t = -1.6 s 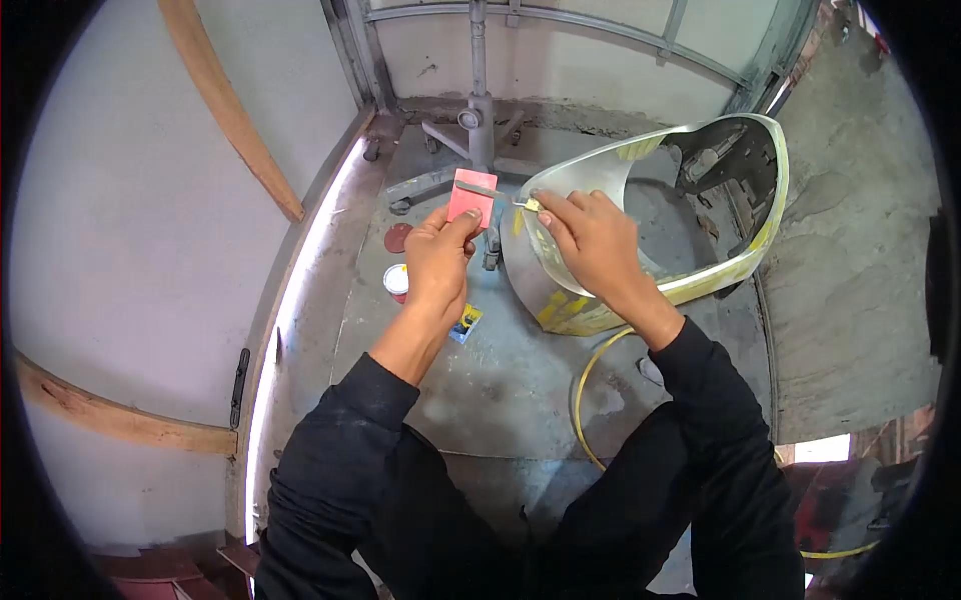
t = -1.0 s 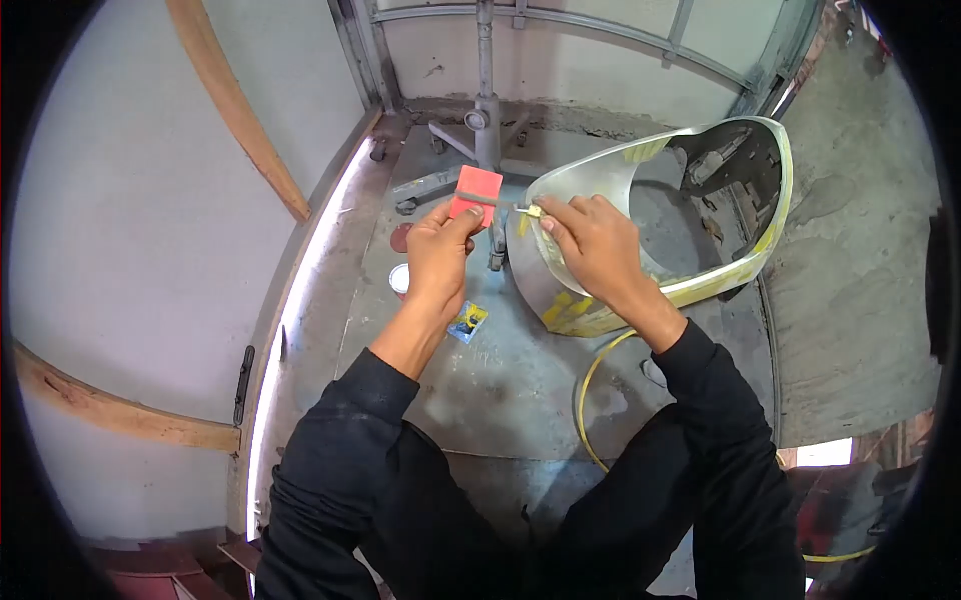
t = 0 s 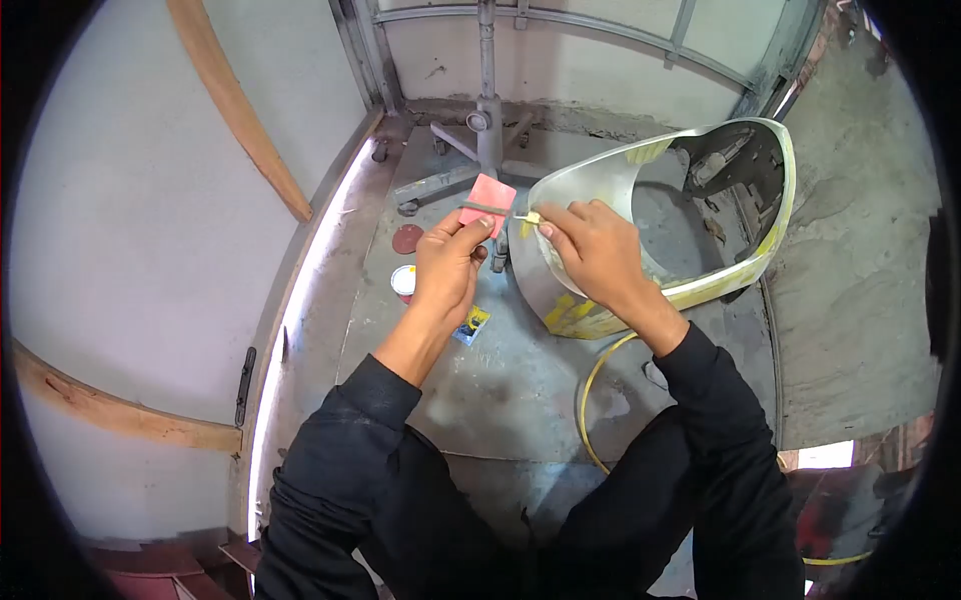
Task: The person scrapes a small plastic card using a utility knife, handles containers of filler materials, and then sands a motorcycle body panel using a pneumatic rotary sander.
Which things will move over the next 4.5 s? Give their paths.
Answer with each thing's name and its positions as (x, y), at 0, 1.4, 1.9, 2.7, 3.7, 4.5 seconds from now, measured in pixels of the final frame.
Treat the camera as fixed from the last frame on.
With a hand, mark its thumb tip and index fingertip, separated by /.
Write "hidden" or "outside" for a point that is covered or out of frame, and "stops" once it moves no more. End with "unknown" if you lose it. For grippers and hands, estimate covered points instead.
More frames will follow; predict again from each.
red plastic card: (488, 206) (489, 205) (488, 207) (479, 215) (472, 214) (475, 232)
yellow and black utility knife: (527, 217) (533, 214) (539, 209) (536, 217) (541, 210) (544, 200)
left hand: (488, 217)/(490, 211) (495, 216)/(495, 207) (492, 220)/(494, 211) (475, 224)/(481, 225) (467, 220)/(476, 228) (472, 240)/(475, 240)
right hand: (548, 226)/(544, 207) (552, 222)/(550, 208) (557, 221)/(556, 204) (556, 227)/(552, 210) (561, 221)/(558, 203) (562, 214)/(561, 196)

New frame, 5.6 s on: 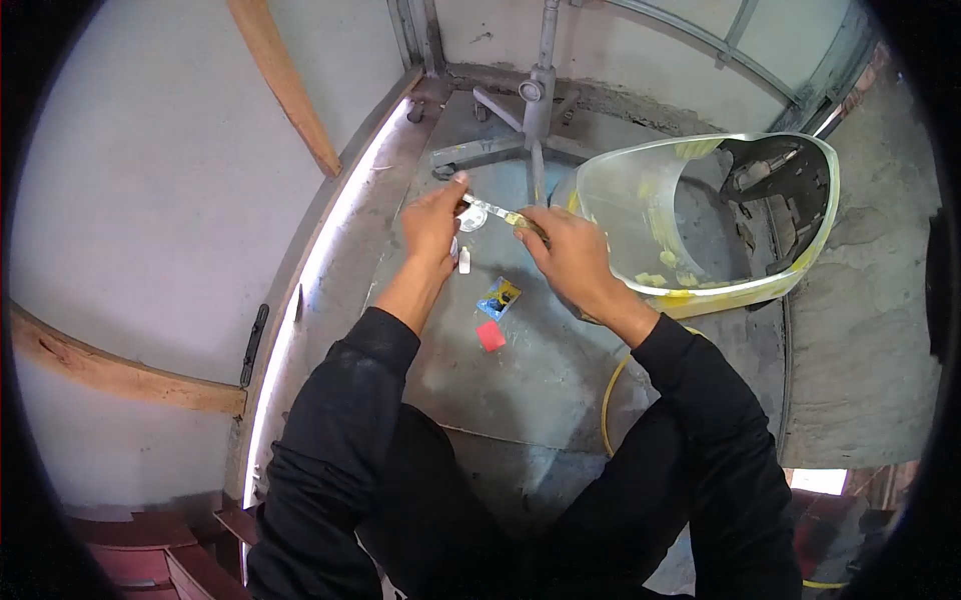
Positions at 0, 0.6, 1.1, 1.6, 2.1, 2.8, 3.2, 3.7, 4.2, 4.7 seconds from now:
yellow and black utility knife: (514, 219) (528, 213) (534, 218) (545, 202) (551, 221) (521, 192) (502, 232) (499, 213) (500, 197) (500, 197)
red filler can with white lid: (437, 249) (437, 249) (437, 249) (437, 249) (437, 249) (437, 249) (440, 240) (444, 229) stops
small white hardener tube: (464, 261) (464, 261) (464, 261) (464, 261) (464, 261) (464, 261) (464, 261) (464, 261) (462, 253) (473, 240)
left hand: (461, 175)/(467, 195) (504, 191)/(498, 199) (474, 168)/(479, 185) (509, 187)/(512, 207) (543, 209)/(549, 239) (524, 191)/(531, 204) (485, 248)/(473, 251) (455, 238)/(441, 205) (442, 245)/(444, 231) (452, 238)/(454, 233)
right hand: (521, 233)/(527, 215) (539, 228)/(544, 214) (544, 232)/(551, 221) (553, 210)/(559, 236) (550, 222)/(532, 221) (531, 207)/(523, 200) (501, 243)/(505, 239) (498, 223)/(501, 213) (462, 262)/(467, 243) (472, 251)/(475, 242)

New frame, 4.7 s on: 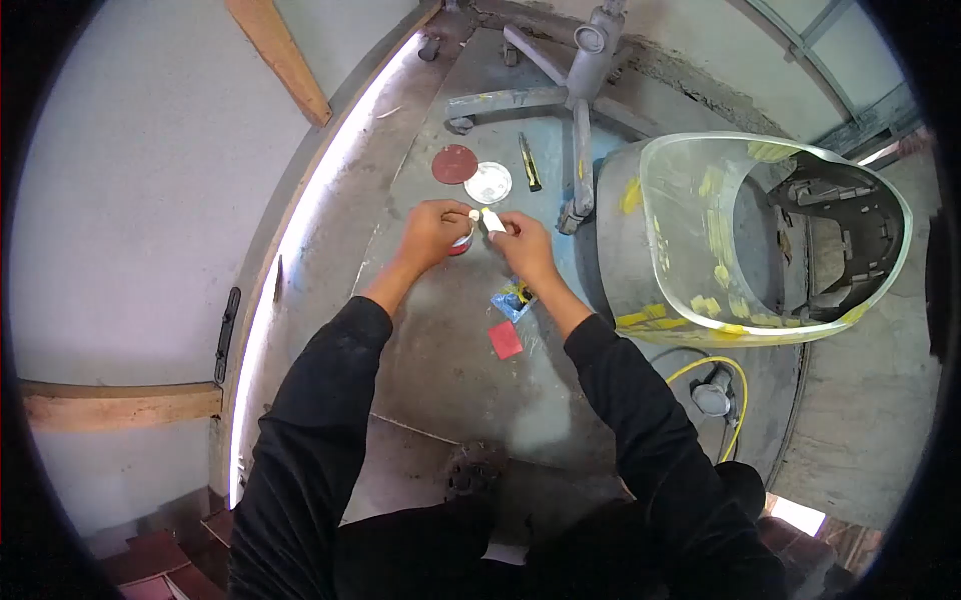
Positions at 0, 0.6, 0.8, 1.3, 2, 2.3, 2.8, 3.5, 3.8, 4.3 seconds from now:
small white hardener tube: (494, 222) (526, 256) (529, 264) (533, 277) (542, 271) (538, 271) (531, 271) (525, 267) (522, 256) (506, 214)
left hand: (468, 221)/(470, 213) (501, 250)/(507, 244) (506, 254)/(510, 250) (502, 256)/(504, 252) (524, 270)/(526, 242) (525, 260)/(525, 246) (516, 264)/(515, 252) (498, 272)/(507, 256) (497, 266)/(505, 240) (453, 260)/(432, 201)
right hand: (492, 237)/(496, 224) (525, 268)/(524, 249) (530, 277)/(528, 257) (535, 290)/(529, 270) (547, 268)/(536, 264) (543, 269)/(533, 264) (533, 261)/(520, 260) (524, 251)/(514, 259) (525, 241)/(516, 246) (511, 216)/(510, 207)

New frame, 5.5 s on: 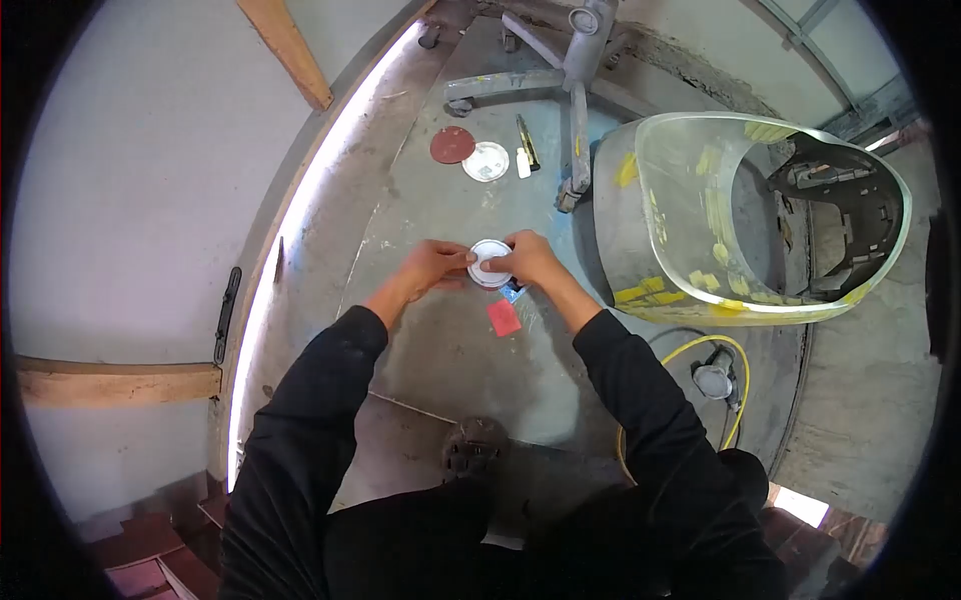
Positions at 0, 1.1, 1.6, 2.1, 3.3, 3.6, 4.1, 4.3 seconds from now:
red filler can with white lid: (490, 264) (489, 259) (486, 258) hidden (432, 226) (413, 229) stops
blue and yellow packet: (514, 291) (514, 291) (514, 291) (514, 291) (492, 242) (504, 237) (503, 239) (498, 216)
left hand: (475, 258)/(473, 253) (502, 219)/(464, 179) (500, 207)/(464, 166) (517, 217)/(487, 169) (443, 243)/(438, 208) (472, 244)/(476, 209) (482, 252)/(479, 219) (467, 215)/(446, 181)
right hand: (484, 270)/(503, 257) (510, 242)/(499, 241) (515, 246)/(507, 239) (530, 242)/(533, 238) (492, 261)/(515, 249) (507, 259)/(527, 236) (515, 253)/(520, 243) (497, 228)/(506, 228)

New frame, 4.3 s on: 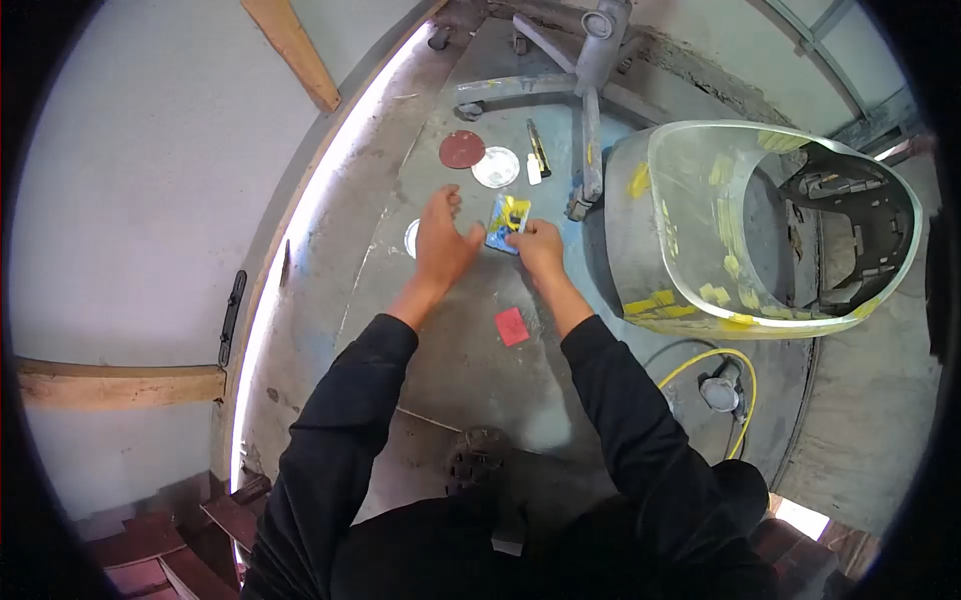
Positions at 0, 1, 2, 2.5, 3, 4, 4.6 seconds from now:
red plastic card: (512, 327) (512, 327) (512, 327) (512, 327) (505, 326) (544, 224) (501, 245)
red filler can with white lid: (413, 238) (413, 238) (441, 251) (456, 258) (471, 265) (470, 256) (497, 251)
blue and yellow packet: (508, 223) (379, 165) stops
left hand: (476, 224)/(455, 188) (448, 167)/(410, 127) (468, 199)/(438, 165) (502, 230)/(485, 181) (482, 212)/(456, 178) (444, 219)/(501, 225) (500, 278)/(489, 216)
right hand: (507, 236)/(516, 236) (477, 194)/(473, 196) (497, 209)/(491, 215) (560, 180)/(543, 187) (510, 336)/(506, 307) (557, 218)/(555, 208) (510, 236)/(513, 222)

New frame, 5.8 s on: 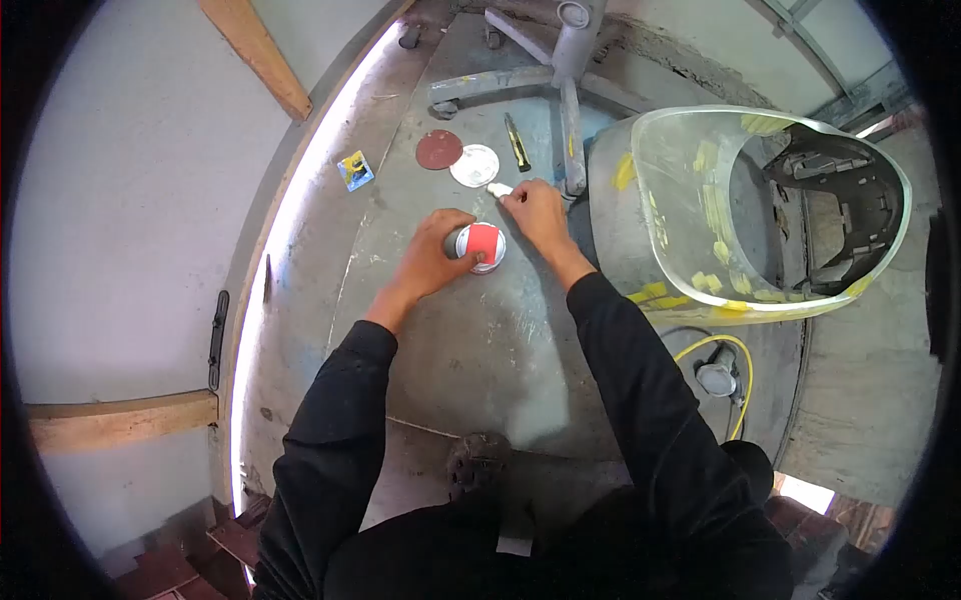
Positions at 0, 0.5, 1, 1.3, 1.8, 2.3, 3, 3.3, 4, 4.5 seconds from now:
small white hardener tube: (500, 190) (499, 215) (478, 247) stops
silver motorcycle body panel: (727, 214) (727, 214) (727, 214) (727, 214) (727, 214) (727, 214) (727, 214) (744, 229) (784, 240) (776, 250)
left hand: (478, 257)/(471, 219) (466, 251)/(462, 218) (472, 265)/(483, 231) (472, 264)/(481, 232) (490, 264)/(498, 232) (526, 303)/(534, 276) (519, 311)/(528, 282) (562, 305)/(567, 274) (576, 300)/(584, 272) (496, 303)/(487, 306)
right hand: (505, 197)/(513, 197) (511, 219)/(517, 216) (495, 243)/(497, 232) (496, 244)/(498, 234) (517, 260)/(511, 240) (589, 289)/(578, 261) (601, 318)/(605, 312) (636, 326)/(638, 321) (681, 291)/(674, 278) (560, 308)/(552, 274)

